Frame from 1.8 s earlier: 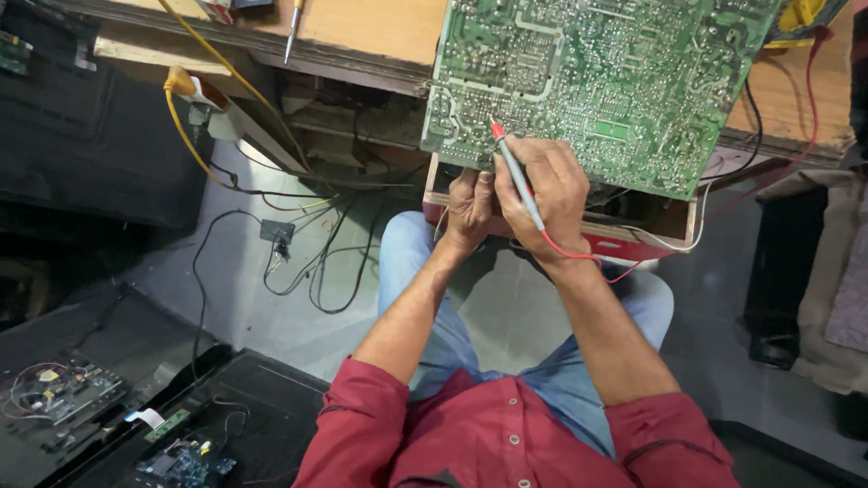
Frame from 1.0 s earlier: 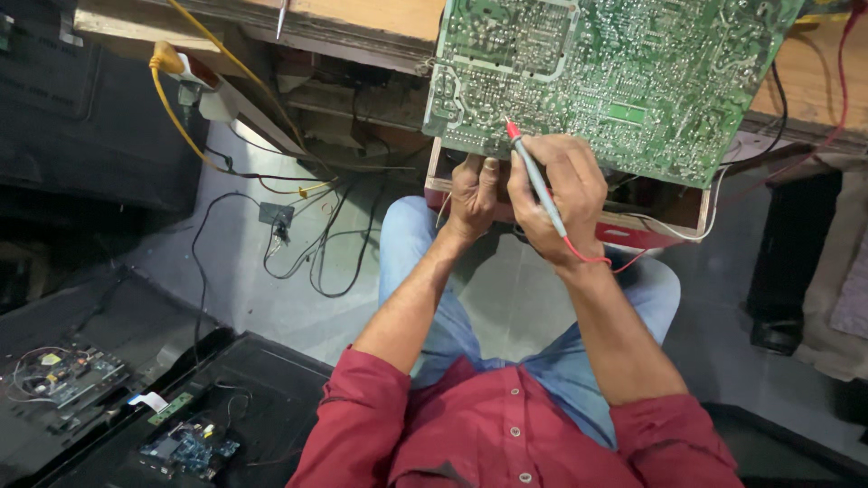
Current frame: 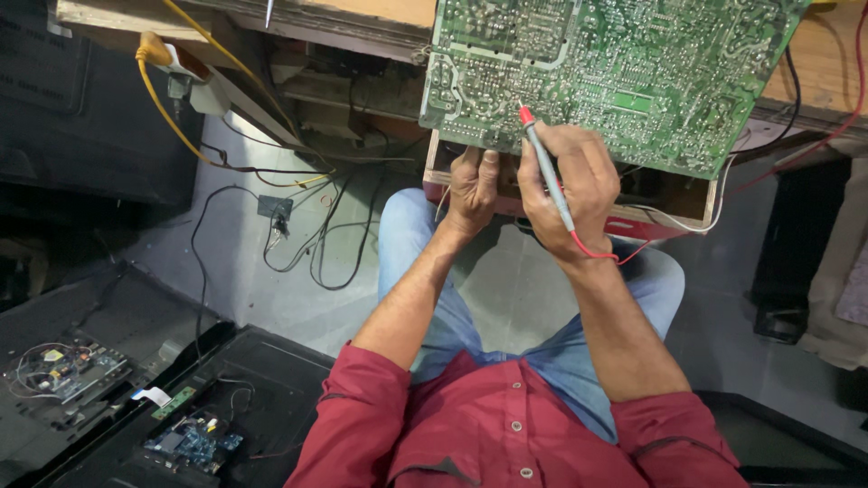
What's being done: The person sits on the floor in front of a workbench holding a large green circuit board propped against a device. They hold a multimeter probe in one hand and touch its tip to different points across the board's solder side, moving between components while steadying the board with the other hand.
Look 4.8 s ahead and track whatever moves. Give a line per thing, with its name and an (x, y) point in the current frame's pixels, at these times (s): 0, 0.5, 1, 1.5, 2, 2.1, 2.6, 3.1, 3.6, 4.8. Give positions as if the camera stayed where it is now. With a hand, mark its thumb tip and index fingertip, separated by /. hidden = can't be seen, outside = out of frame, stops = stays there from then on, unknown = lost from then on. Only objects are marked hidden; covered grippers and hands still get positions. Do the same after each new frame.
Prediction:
left hand: (494, 148)/(505, 145) (491, 149)/(503, 140) (476, 152)/(486, 136) (476, 153)/(486, 140) (481, 148)/(493, 138) (486, 148)/(494, 132) (494, 147)/(504, 139) (493, 148)/(504, 152) (480, 150)/(493, 143) (483, 148)/(494, 135)

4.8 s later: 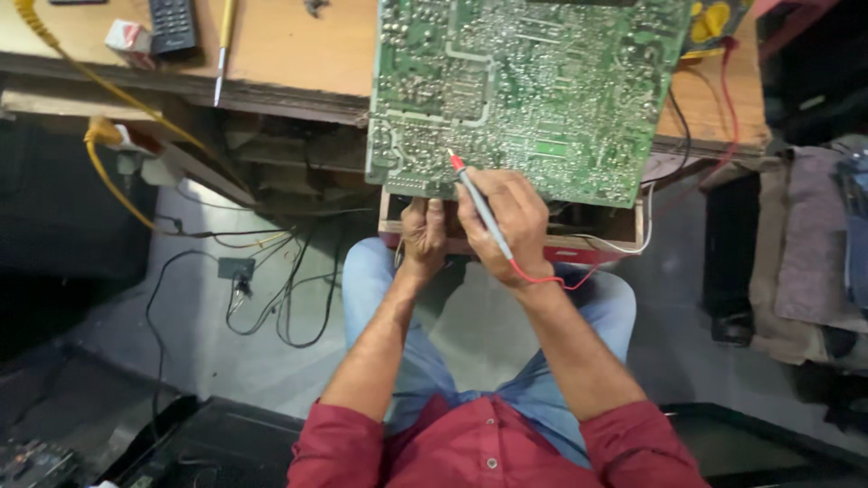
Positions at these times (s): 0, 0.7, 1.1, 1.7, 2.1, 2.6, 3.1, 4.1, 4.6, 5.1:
grey and red multimeter probe: (481, 209) (491, 209) (484, 211) (484, 211) (493, 209) (492, 223) (494, 227) (498, 223) stops
left hand: (435, 195)/(444, 182) (439, 195)/(447, 186) (432, 197)/(443, 188) (431, 197)/(441, 185) (441, 195)/(451, 187) (443, 196)/(455, 203) (442, 202)/(449, 210) stops
right hand: (463, 189)/(470, 172) (472, 185)/(480, 172) (465, 187)/(475, 175) (467, 187)/(476, 174) (474, 188)/(481, 175) (474, 199)/(481, 184) (474, 203)/(481, 189) (477, 197)/(486, 183) stops

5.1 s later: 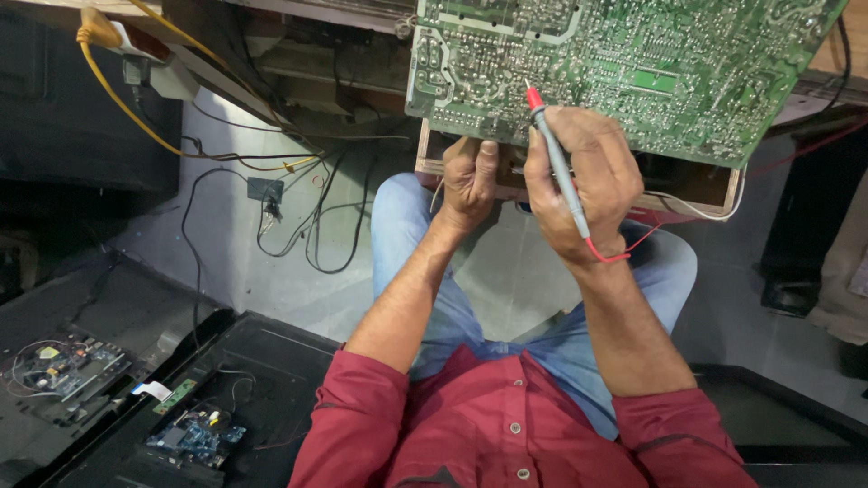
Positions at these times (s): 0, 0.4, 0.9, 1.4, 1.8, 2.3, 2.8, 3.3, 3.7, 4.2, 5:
grey and red multimeter probe: (560, 165) (567, 153) (565, 150) (565, 148) (549, 150) (542, 148) (557, 146) (569, 143) (566, 142) (561, 143) (547, 143)
left hand: (490, 142)/(499, 151) (490, 140)/(500, 153) (491, 140)/(501, 152) (488, 139)/(497, 143) (474, 139)/(491, 137) (469, 136)/(483, 143) (486, 134)/(497, 137) (491, 135)/(500, 146) (490, 137)/(499, 147) (484, 135)/(495, 138) (474, 137)/(487, 137)
right hand: (536, 131)/(551, 114) (545, 118)/(559, 104) (544, 114)/(557, 101) (541, 114)/(554, 100) (530, 121)/(545, 99) (522, 119)/(536, 99) (532, 114)/(548, 97) (544, 106)/(560, 92) (541, 109)/(556, 93) (540, 109)/(554, 93) (526, 114)/(541, 94)

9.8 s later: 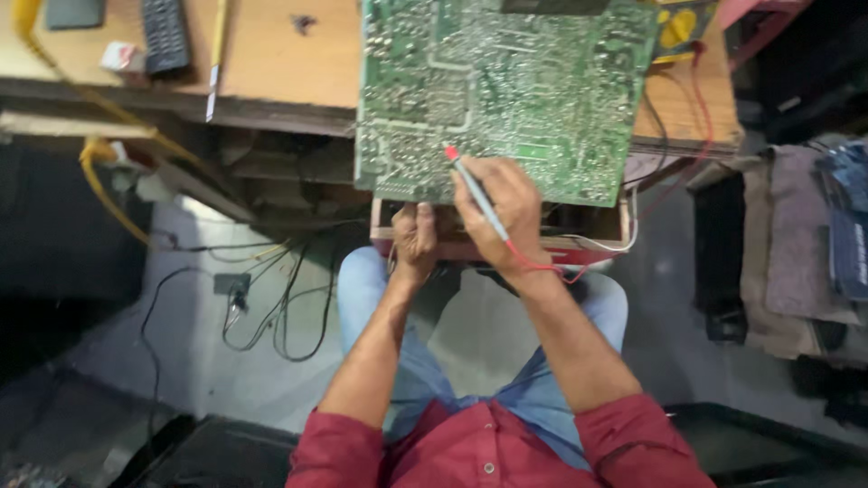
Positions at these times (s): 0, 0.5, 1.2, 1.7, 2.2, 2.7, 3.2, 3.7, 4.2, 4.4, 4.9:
grey and red multimeter probe: (477, 194) (484, 184) (486, 178) (484, 174) (483, 174) (478, 175) (470, 175) (482, 174) (486, 175) (489, 180) (486, 186)
right hand: (459, 179)/(465, 162) (462, 167)/(470, 154) (461, 160)/(466, 146) (458, 158)/(462, 143) (457, 158)/(460, 143) (454, 160)/(457, 144) (446, 164)/(448, 147) (456, 159)/(460, 143) (461, 157)/(465, 145) (462, 162)/(467, 152) (458, 167)/(463, 157)

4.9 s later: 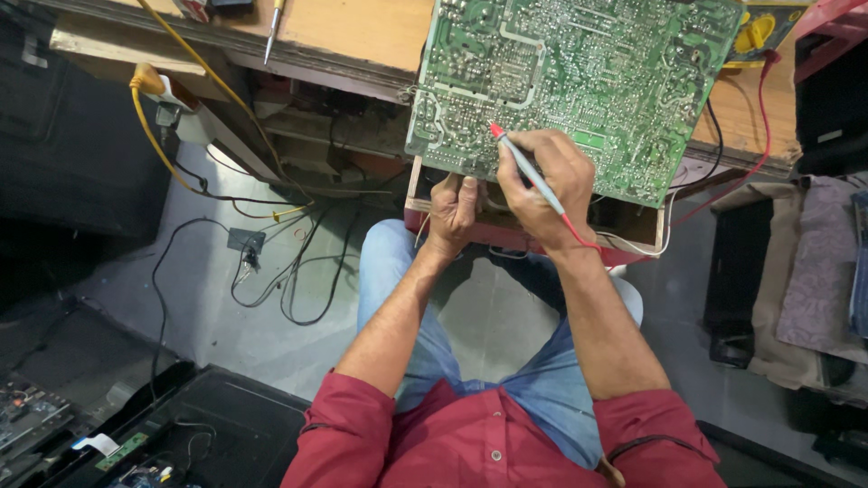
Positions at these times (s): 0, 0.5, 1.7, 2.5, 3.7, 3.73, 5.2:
grey and red multimeter probe: (529, 171) (526, 168) (528, 171) hidden (526, 306) (531, 307) (529, 182)
right hand: (503, 148)/(511, 138) (501, 146)/(508, 137) (504, 149)/(511, 140) (481, 235)/(475, 224) (490, 301)/(480, 293) (498, 299)/(488, 290) (503, 158)/(507, 146)

